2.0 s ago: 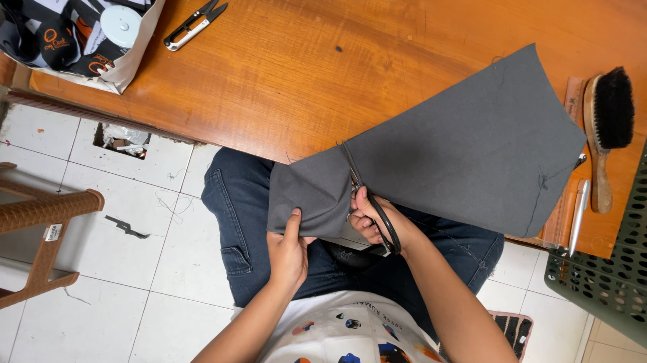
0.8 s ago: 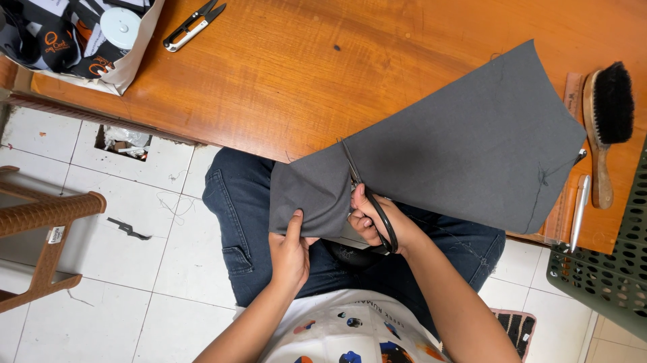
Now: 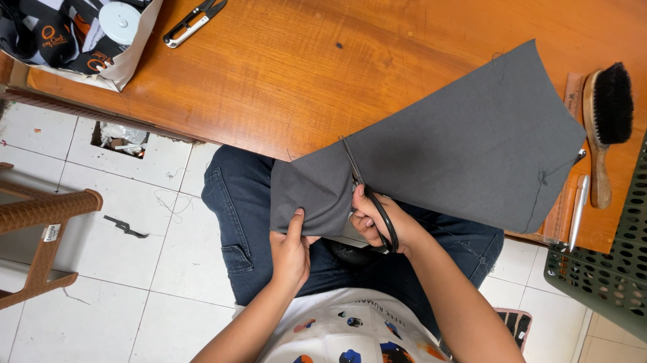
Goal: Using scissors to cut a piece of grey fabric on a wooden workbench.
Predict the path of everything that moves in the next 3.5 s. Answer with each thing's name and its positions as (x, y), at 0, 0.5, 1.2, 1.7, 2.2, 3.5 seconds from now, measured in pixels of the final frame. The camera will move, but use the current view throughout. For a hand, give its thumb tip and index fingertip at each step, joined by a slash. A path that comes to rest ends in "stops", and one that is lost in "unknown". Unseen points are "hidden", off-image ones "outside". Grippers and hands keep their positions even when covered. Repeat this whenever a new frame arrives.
black-handled scissors: (366, 194) (366, 191) (361, 186) (361, 184) (359, 182) (445, 115)
large grey fabric piece: (477, 147) (477, 147) (477, 147) (477, 147) (477, 147) (466, 110)
small grey fabric piece: (311, 193) (309, 193) (308, 193) (309, 192) (309, 192) (295, 218)
left hand: (300, 207)/(295, 199) (297, 208)/(294, 200) (296, 207)/(293, 200) (296, 208)/(292, 201) (298, 207)/(294, 200) (269, 236)/(266, 218)
right hand: (358, 183)/(358, 211) (358, 177)/(352, 207) (355, 172)/(349, 202) (355, 172)/(348, 202) (350, 171)/(352, 202) (433, 112)/(448, 79)

